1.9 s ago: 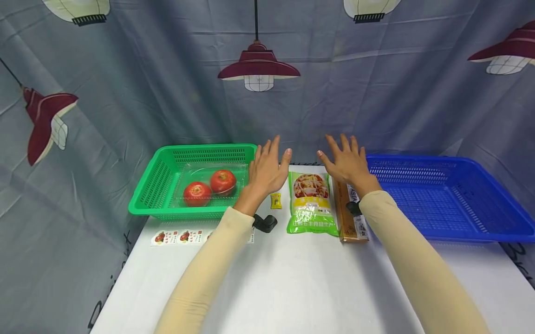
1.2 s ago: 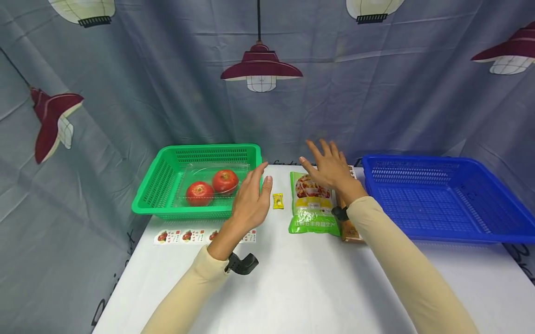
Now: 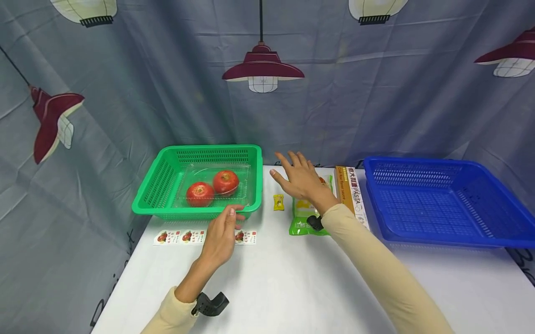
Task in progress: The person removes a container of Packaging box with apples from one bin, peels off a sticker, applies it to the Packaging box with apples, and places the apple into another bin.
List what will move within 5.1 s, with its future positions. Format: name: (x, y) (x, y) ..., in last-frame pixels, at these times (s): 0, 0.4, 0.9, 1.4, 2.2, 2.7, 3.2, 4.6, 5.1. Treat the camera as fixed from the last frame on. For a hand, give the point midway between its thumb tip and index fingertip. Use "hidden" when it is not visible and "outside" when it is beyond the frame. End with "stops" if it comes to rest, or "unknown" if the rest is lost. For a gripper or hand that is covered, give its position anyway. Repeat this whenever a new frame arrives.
left hand: (244, 209) (233, 220) (225, 217) (221, 215) stops
right hand: (278, 162) (266, 166) (253, 171) (240, 175) (228, 179) (223, 179) (221, 179) (227, 176) (232, 179)

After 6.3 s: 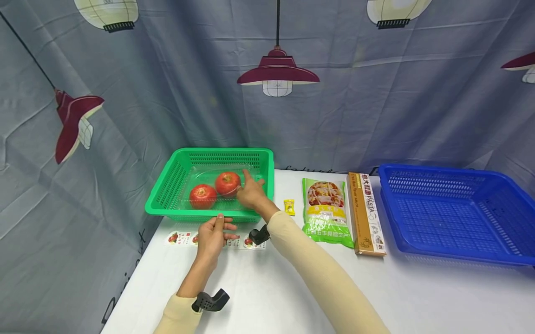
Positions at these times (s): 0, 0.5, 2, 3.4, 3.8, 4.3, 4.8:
clear plastic box with two apples: (217, 186) (218, 185) (228, 180) (244, 186) (254, 193) (267, 208) (280, 227)
right hand: (246, 177) (247, 175) (262, 166) (285, 172) (296, 179) (311, 194) (329, 213)

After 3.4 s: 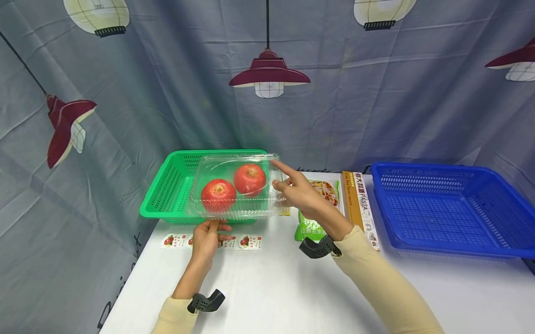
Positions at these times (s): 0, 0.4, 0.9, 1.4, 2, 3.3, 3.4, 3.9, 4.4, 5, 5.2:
clear plastic box with two apples: (237, 186) (247, 194) (260, 207) (274, 226) (292, 250) (304, 281) stops
white backing strip of fruit stickers: (224, 242) (224, 242) (224, 242) (224, 242) (224, 242) (224, 242) (224, 242) (224, 242) (224, 242) (224, 242) (213, 241)
left hand: (226, 221) (224, 219) (227, 217) (225, 220) (225, 219) (225, 219) (225, 219) (222, 220) (189, 231) (177, 237) (179, 236)
right hand: (277, 171) (289, 179) (304, 193) (322, 211) (339, 238) (349, 274) stops

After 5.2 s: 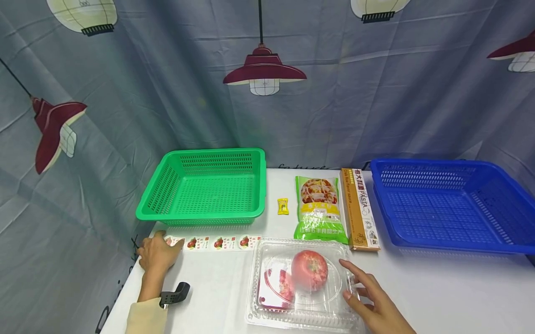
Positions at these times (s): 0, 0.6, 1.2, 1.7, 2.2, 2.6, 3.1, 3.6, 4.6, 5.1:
white backing strip of fruit stickers: (210, 243) (210, 246) (209, 232) (228, 228) (256, 234) (275, 247) (279, 247) (281, 242) (275, 236) (255, 232)
single fruit label sticker: (171, 241) (170, 239) (175, 221) (212, 214) (259, 230) (281, 242) (285, 247) (286, 241) (285, 243) (290, 237)
left hand: (176, 238) (178, 233) (185, 220) (223, 224) (266, 245) (286, 257) (290, 263) (295, 260) (274, 235) (253, 223)
right hand: (345, 277) (345, 276) (347, 276) (350, 256) (320, 241) (300, 245) (295, 245) (298, 244) (301, 249) (312, 245)

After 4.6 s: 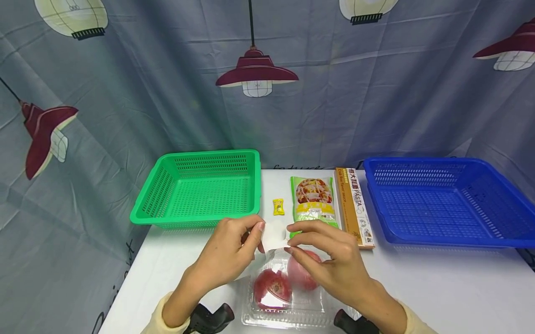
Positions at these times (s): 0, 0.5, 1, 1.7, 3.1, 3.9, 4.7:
white backing strip of fruit stickers: (269, 236) (250, 235) (221, 227) (196, 251) (205, 265) (212, 261) (212, 261)
single fruit label sticker: (278, 242) (283, 236) (287, 242) (304, 247) (305, 260) (301, 266) (299, 275)
left hand: (269, 236) (248, 224) (201, 215) (152, 246) (148, 267) (221, 259) (246, 261)
right hand: (295, 248) (305, 244) (311, 243) (315, 242) (315, 249) (311, 257) (308, 265)

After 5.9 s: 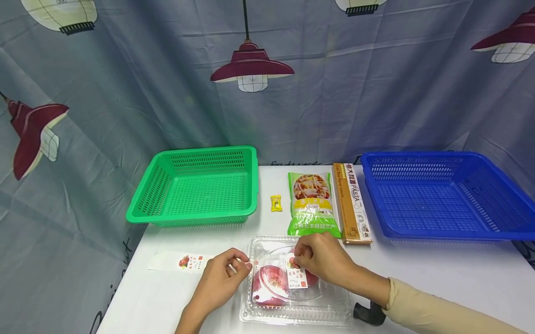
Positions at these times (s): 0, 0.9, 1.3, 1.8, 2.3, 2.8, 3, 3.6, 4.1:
left hand: (255, 266) (258, 269) (257, 273) (260, 268) (263, 269) stops
right hand: (301, 261) (297, 273) (303, 279) (304, 281) (308, 280) (321, 275) (335, 265) (368, 247) (394, 243)

